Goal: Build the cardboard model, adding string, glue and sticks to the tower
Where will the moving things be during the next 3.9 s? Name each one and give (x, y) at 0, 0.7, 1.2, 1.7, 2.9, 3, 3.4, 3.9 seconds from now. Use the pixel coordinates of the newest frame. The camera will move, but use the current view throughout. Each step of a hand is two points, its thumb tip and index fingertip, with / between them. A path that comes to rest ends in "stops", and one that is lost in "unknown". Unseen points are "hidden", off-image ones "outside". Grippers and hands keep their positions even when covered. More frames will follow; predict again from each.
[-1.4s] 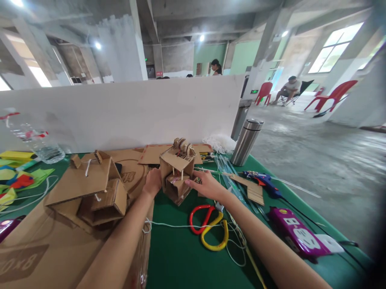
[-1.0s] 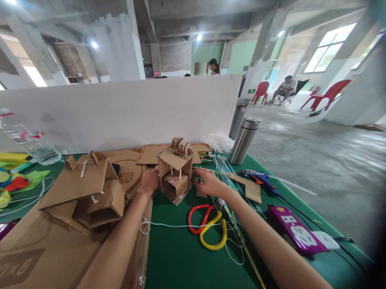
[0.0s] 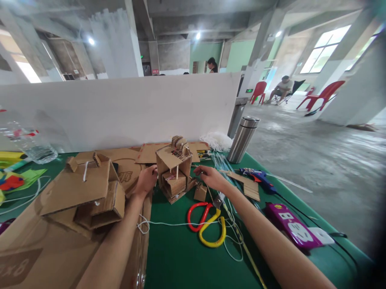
small cardboard tower with pulley wheels: (174, 169) (175, 170) (174, 169) (178, 166) (179, 162) stops
scissors with red and yellow handles: (212, 214) (212, 214) (212, 214) (212, 214) (210, 214) (211, 214) (210, 211) (210, 192)
long white string: (179, 224) (179, 224) (179, 224) (179, 224) (179, 224) (179, 224) (179, 224) (188, 221)
right hand: (201, 176)/(194, 174) (201, 178)/(193, 175) (182, 187)/(183, 175) (186, 173)/(185, 171) (210, 212)/(210, 204) (212, 212)/(210, 204) (216, 207)/(212, 203) (208, 187)/(211, 180)

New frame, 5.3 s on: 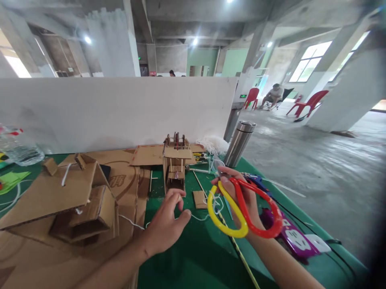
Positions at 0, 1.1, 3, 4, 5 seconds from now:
scissors with red and yellow handles: (230, 190) (216, 208) (291, 234) (194, 218) (191, 213)
long white string: (201, 219) (194, 229) (178, 217) stops
left hand: (190, 209)/(182, 212) (205, 201)/(188, 206) (188, 201)/(183, 206) (172, 195)/(174, 206) (166, 194)/(171, 193)
right hand: (222, 178)/(219, 169) (210, 199)/(206, 188) (268, 221)/(269, 200) (200, 213)/(187, 202) (195, 226)/(193, 210)

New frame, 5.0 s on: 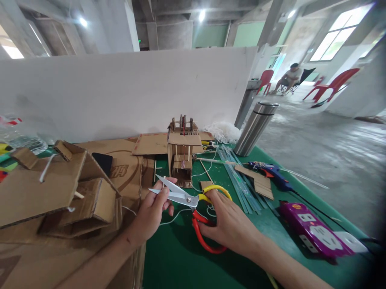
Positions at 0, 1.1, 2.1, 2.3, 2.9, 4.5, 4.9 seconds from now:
left hand: (171, 185)/(176, 184) (167, 199)/(169, 210) (169, 199)/(167, 217) (168, 197)/(166, 216) (168, 193)/(167, 213) (171, 198)/(166, 216) (169, 195)/(165, 213)
right hand: (203, 218)/(200, 201) (203, 216)/(206, 205) (208, 201)/(210, 210) (207, 202)/(209, 208) (207, 201)/(209, 207) (205, 200)/(208, 210) (201, 238)/(206, 211)

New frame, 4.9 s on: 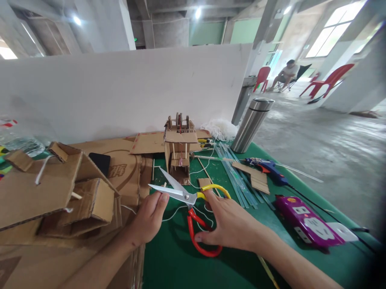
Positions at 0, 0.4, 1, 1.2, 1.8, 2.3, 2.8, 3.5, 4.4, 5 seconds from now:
right hand: (199, 233)/(203, 207) (206, 222)/(204, 203) (203, 217)/(202, 201) (203, 218)/(202, 203) (199, 213)/(202, 199) (199, 211)/(204, 200) (201, 211)/(204, 202) (200, 212)/(202, 202) (196, 211)/(204, 199) (200, 209)/(203, 198)

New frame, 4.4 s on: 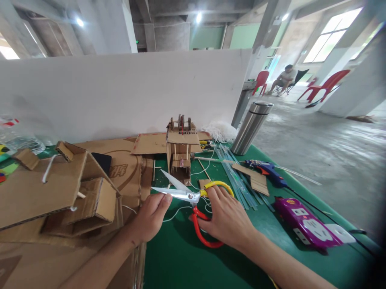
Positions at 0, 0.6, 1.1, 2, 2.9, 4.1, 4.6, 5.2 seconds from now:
left hand: (170, 193)/(163, 212) (168, 192)/(163, 210) (169, 190)/(162, 210) (170, 189)/(163, 209) (173, 197)/(170, 213) (175, 197)/(170, 217) (174, 196)/(172, 214) (175, 194)/(173, 212)
right hand: (197, 212)/(205, 200) (201, 210)/(204, 199) (201, 210)/(204, 202) (203, 210)/(204, 202) (198, 209)/(204, 201) (197, 207)/(205, 197) (204, 208)/(204, 196) (209, 211)/(205, 200)

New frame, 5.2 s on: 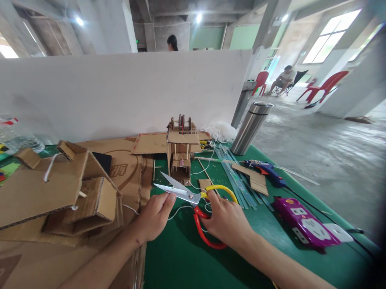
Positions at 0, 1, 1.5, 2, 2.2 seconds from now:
scissors with red and yellow handles: (197, 202) (197, 202) (199, 200) (213, 188) (204, 192)
left hand: (175, 194)/(173, 211) (174, 195)/(169, 212) (175, 195)/(172, 211) (177, 198)/(167, 216) (176, 200)/(170, 219)
right hand: (209, 210)/(205, 200) (209, 209)/(206, 202) (210, 206)/(207, 206) (210, 190)/(217, 194) (211, 198)/(210, 195)

